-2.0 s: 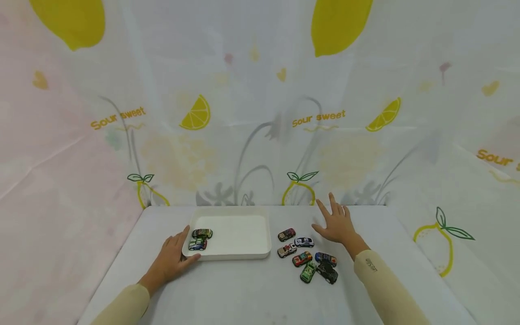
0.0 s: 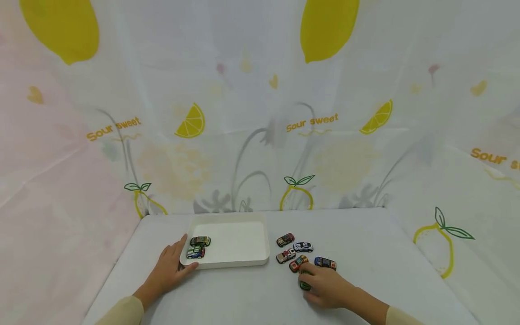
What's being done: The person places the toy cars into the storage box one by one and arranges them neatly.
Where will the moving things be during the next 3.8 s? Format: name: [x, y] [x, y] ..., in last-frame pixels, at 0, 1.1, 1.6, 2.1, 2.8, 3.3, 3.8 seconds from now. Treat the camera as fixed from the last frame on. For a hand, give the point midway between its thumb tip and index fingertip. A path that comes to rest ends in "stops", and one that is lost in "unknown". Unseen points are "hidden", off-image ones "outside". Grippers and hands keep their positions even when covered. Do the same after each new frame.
light green toy car: [305, 283] [291, 288] [285, 268] [266, 231] [236, 223] [230, 223] [227, 226]
right hand: [297, 292] [288, 291] [281, 272] [262, 235] [232, 226] [226, 225] [224, 228]

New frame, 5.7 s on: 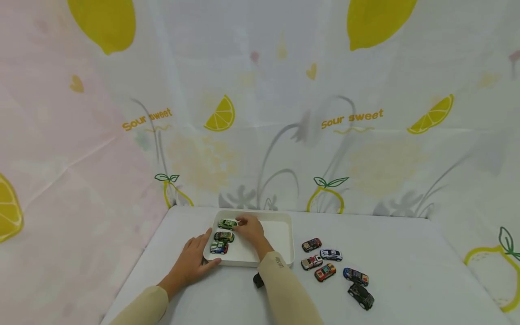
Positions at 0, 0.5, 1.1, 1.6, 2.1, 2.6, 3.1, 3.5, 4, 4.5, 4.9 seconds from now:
right hand: [229, 225] [226, 225] [226, 226] [226, 225] [229, 217] [246, 209] [288, 210] [323, 211] [358, 220] [355, 249] [355, 291]

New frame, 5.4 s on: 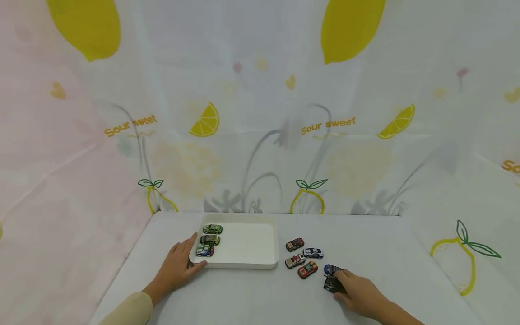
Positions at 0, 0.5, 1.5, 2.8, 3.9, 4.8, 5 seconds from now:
dark green toy tank: [334, 285] [324, 286] [288, 255] [238, 243] [233, 246] stops
right hand: [329, 291] [319, 288] [284, 255] [234, 243] [229, 249] stops

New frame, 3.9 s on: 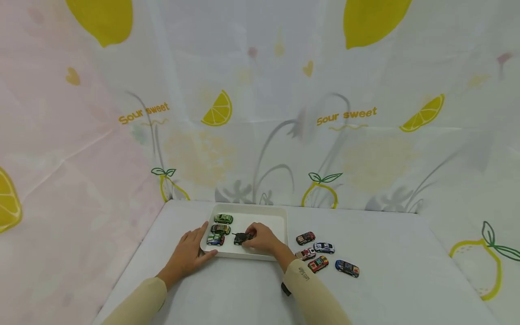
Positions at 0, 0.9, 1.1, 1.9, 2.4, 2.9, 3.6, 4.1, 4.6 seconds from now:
right hand: [239, 240] [237, 242] [237, 242] [237, 242] [237, 240] [236, 236] [252, 223] [305, 210] [333, 207]

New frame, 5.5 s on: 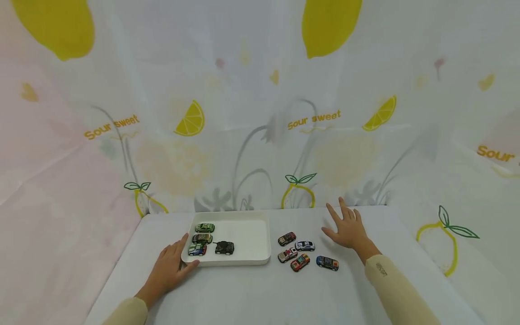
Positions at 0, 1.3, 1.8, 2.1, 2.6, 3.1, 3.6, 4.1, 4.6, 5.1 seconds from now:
blue and orange toy car: [327, 263] [327, 263] [328, 267] [330, 268] [323, 255] [303, 247] [278, 234] [256, 226] [240, 226] [233, 231]
right hand: [322, 217] [319, 262] [323, 271] [326, 270] [318, 260] [299, 250] [274, 238] [251, 229] [235, 230] [227, 234]

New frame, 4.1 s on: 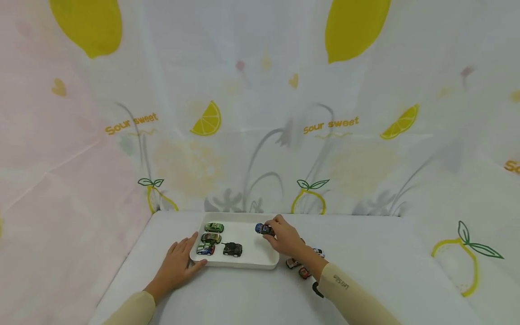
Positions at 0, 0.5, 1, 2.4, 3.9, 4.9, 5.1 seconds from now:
blue and orange toy car: [265, 229] [249, 228] [241, 232] [236, 237] stops
right hand: [260, 232] [244, 232] [236, 236] [235, 237] [235, 237] [235, 236] [236, 233]

